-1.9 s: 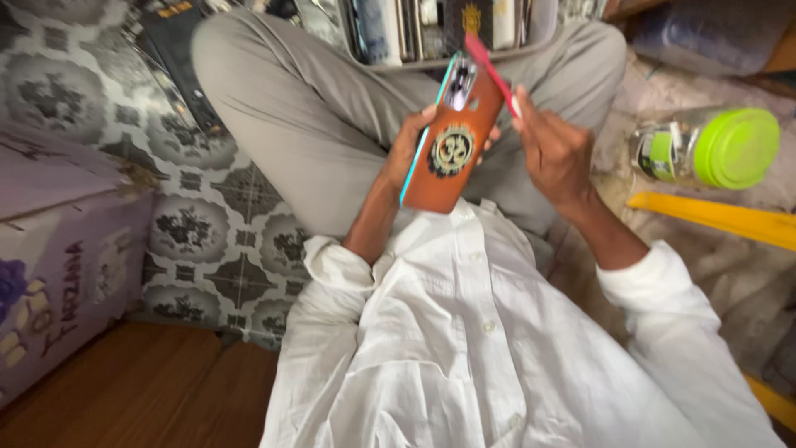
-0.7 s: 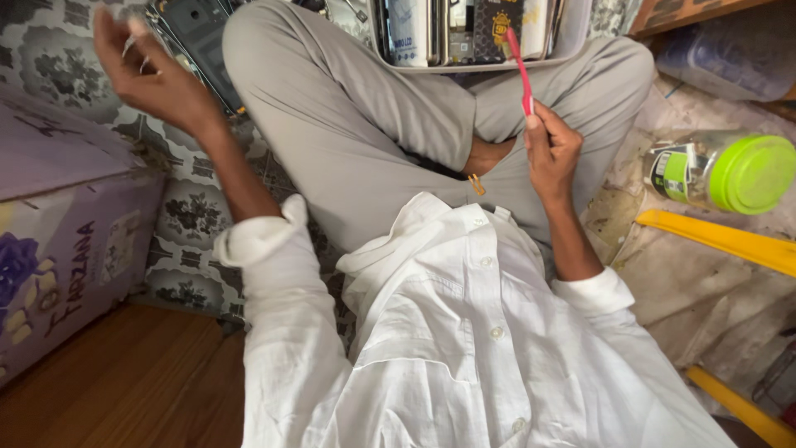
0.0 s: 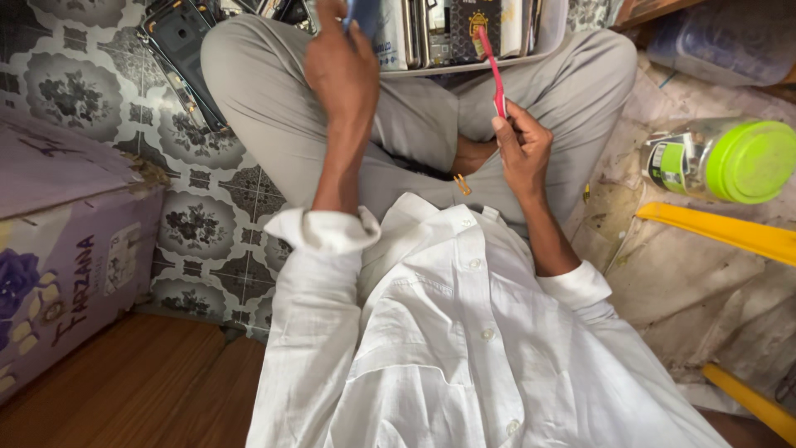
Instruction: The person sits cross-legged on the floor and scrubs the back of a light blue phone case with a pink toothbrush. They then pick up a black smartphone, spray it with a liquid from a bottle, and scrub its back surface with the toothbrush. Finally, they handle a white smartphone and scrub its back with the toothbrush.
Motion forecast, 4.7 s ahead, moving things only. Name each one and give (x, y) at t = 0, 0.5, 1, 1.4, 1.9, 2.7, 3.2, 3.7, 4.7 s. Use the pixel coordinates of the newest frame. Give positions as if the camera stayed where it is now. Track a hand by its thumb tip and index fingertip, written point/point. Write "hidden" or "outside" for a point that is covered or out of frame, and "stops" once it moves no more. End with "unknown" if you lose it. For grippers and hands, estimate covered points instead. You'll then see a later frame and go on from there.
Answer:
light blue phone back cover: (362, 12) (455, 93) (466, 117) (460, 118) (465, 126) (464, 129) (464, 123) (458, 108) (419, 63)
pink toothbrush: (499, 97) (517, 68) (520, 69) (505, 113) (504, 118) (520, 99) (505, 109) (467, 119) (470, 173)
left hand: (354, 25)/(343, 10) (445, 129)/(467, 126) (437, 105)/(480, 108) (447, 105)/(483, 105) (434, 104)/(489, 124) (432, 109)/(494, 120) (431, 105)/(490, 118) (422, 101)/(471, 77) (375, 71)/(423, 27)
right hand: (495, 119)/(498, 100) (482, 96)/(500, 78) (482, 93)/(499, 77) (504, 131)/(508, 105) (512, 132)/(510, 104) (524, 109)/(532, 95) (512, 120)/(516, 105) (468, 137)/(475, 121) (477, 186)/(473, 159)

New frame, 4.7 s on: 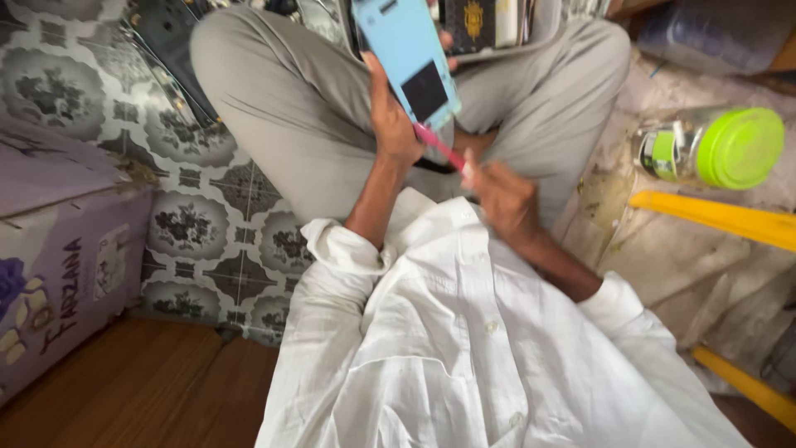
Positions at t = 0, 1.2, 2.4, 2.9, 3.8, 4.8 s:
light blue phone back cover: (408, 57) (403, 65) (447, 83) (459, 109) (471, 117) (450, 99)
pink toothbrush: (463, 167) (499, 138) (493, 106) (531, 71) (540, 73) (460, 105)
left hand: (364, 67)/(411, 22) (359, 79)/(409, 27) (408, 82)/(466, 54) (422, 79)/(470, 56) (436, 83)/(486, 71) (406, 78)/(435, 33)
right hand: (470, 179)/(465, 152) (513, 153)/(505, 126) (500, 123)/(504, 94) (536, 83)/(542, 57) (538, 77)/(547, 58) (465, 121)/(468, 88)

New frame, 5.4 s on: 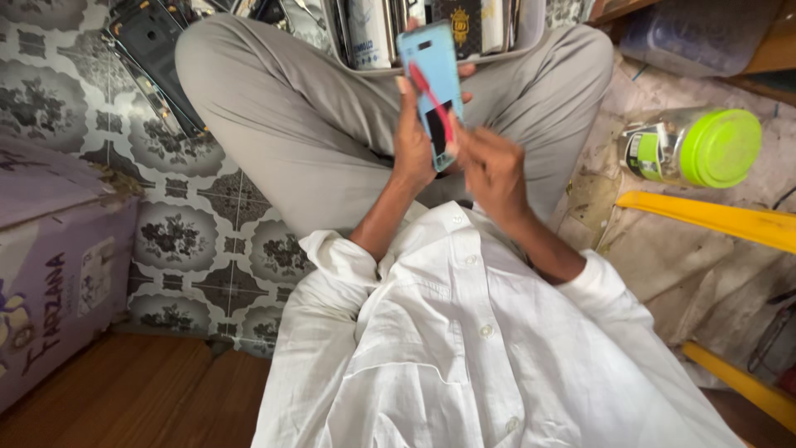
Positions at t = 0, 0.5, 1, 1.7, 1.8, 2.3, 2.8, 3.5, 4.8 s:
light blue phone back cover: (434, 95) (430, 90) (398, 79) (402, 93) (403, 91) (414, 100) (421, 97) (426, 106) (446, 129)
pink toothbrush: (444, 122) (442, 119) (455, 160) (457, 166) (456, 163) (466, 138) (467, 130) (450, 115) (490, 83)
left hand: (393, 83)/(414, 36) (383, 84)/(405, 29) (354, 76)/(373, 17) (347, 78)/(370, 9) (351, 74)/(379, 7) (357, 87)/(404, 20) (360, 84)/(406, 13) (368, 84)/(417, 29) (407, 70)/(469, 56)
right hand: (460, 146)/(449, 110) (449, 141)/(448, 107) (466, 179)/(458, 152) (472, 187)/(460, 157) (471, 184)/(459, 157) (477, 157)/(473, 126) (468, 145)/(469, 114) (453, 133)/(455, 102) (495, 94)/(491, 70)

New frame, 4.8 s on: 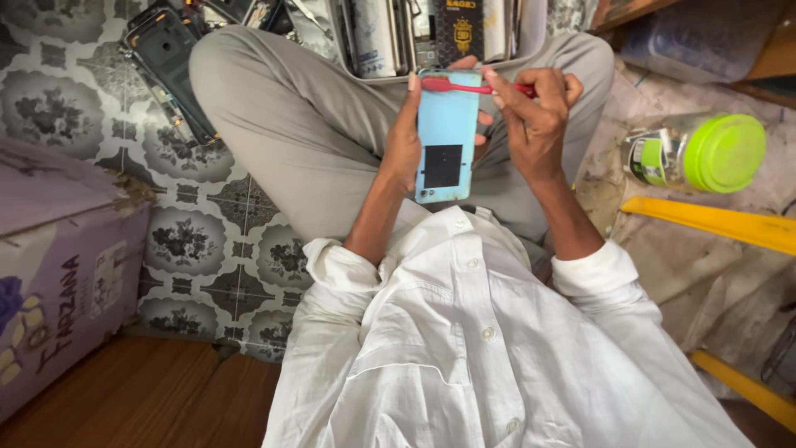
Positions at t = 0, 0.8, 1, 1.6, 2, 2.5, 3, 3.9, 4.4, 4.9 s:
light blue phone back cover: (448, 136) (455, 139) (449, 136) (452, 138) (440, 121) (438, 116) (429, 111) (396, 83) (392, 88) (392, 97)
pink toothbrush: (491, 90) (505, 87) (520, 88) (514, 88) (458, 113) (438, 124) (444, 151) (453, 191) (469, 174) (481, 160)
left hand: (409, 78)/(471, 64) (421, 78)/(478, 66) (413, 77)/(472, 64) (419, 80)/(475, 70) (393, 81)/(440, 42) (388, 84)/(430, 40) (376, 81)/(419, 33) (347, 60)/(369, 11) (346, 65)/(368, 13) (348, 73)/(375, 23)
right hand: (497, 100)/(492, 77) (505, 95)/(506, 75) (517, 92)/(520, 71) (510, 92)/(517, 72) (463, 126)/(460, 107) (445, 147)/(441, 126) (454, 168)/(447, 143) (459, 204)/(453, 183) (480, 182)/(469, 163) (488, 168)/(483, 147)

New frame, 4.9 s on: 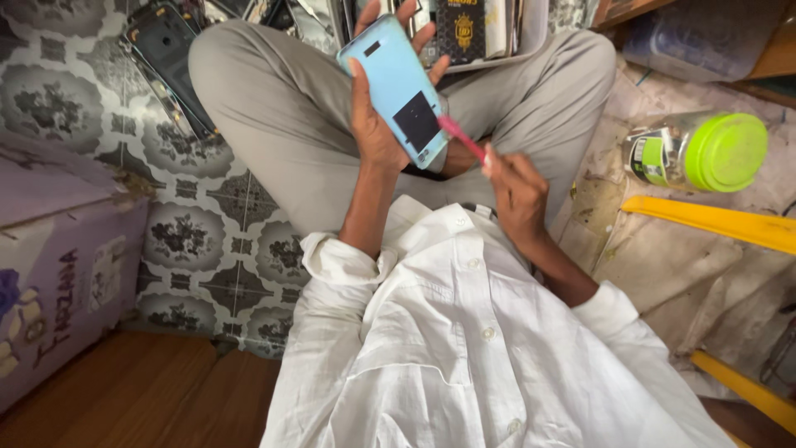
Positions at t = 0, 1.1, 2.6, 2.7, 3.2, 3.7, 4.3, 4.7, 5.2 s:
light blue phone back cover: (396, 92) (446, 128) (446, 131) (449, 132) (439, 130) (429, 125) (429, 129) stops
pink toothbrush: (484, 157) (498, 84) (486, 114) (497, 95) (479, 127) (464, 158) (461, 148) (453, 180) (499, 113)
left hand: (351, 67)/(379, 17) (402, 69)/(466, 44) (402, 69)/(478, 56) (400, 74)/(480, 63) (399, 63)/(465, 56) (390, 55)/(454, 47) (398, 57)/(463, 53) stops
right hand: (491, 166)/(486, 144) (501, 95)/(504, 71) (494, 120)/(497, 105) (511, 103)/(507, 88) (494, 134)/(485, 125) (479, 162)/(471, 161) (473, 149)/(465, 145) (465, 180)/(459, 178) (508, 132)/(506, 115)

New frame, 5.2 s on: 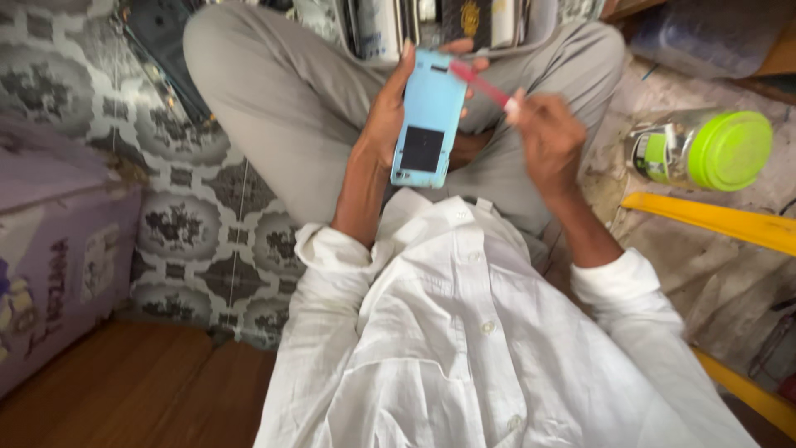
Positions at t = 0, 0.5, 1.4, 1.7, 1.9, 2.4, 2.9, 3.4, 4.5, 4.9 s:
light blue phone back cover: (429, 119) (424, 104) (434, 115) (442, 120) (437, 117) (431, 102) (400, 79) (427, 96) (440, 109) (432, 105)
pink toothbrush: (506, 102) (479, 157) (505, 86) (500, 84) (477, 88) (445, 127) (468, 170) (474, 102) (466, 93) (456, 118)
left hand: (406, 43)/(469, 43) (390, 36)/(455, 32) (395, 49)/(465, 44) (405, 52)/(474, 53) (387, 49)/(462, 36) (374, 45)/outside (329, 46)/outside (367, 54)/(419, 13) (370, 54)/(454, 30) (361, 52)/(444, 19)
right hand: (514, 123)/(513, 105) (488, 165)/(486, 158) (509, 92)/(508, 80) (505, 89)/(509, 73) (485, 98)/(487, 77) (452, 132)/(456, 130) (476, 181)/(475, 163) (478, 114)/(484, 94) (468, 113)/(467, 94) (464, 131)/(466, 110)

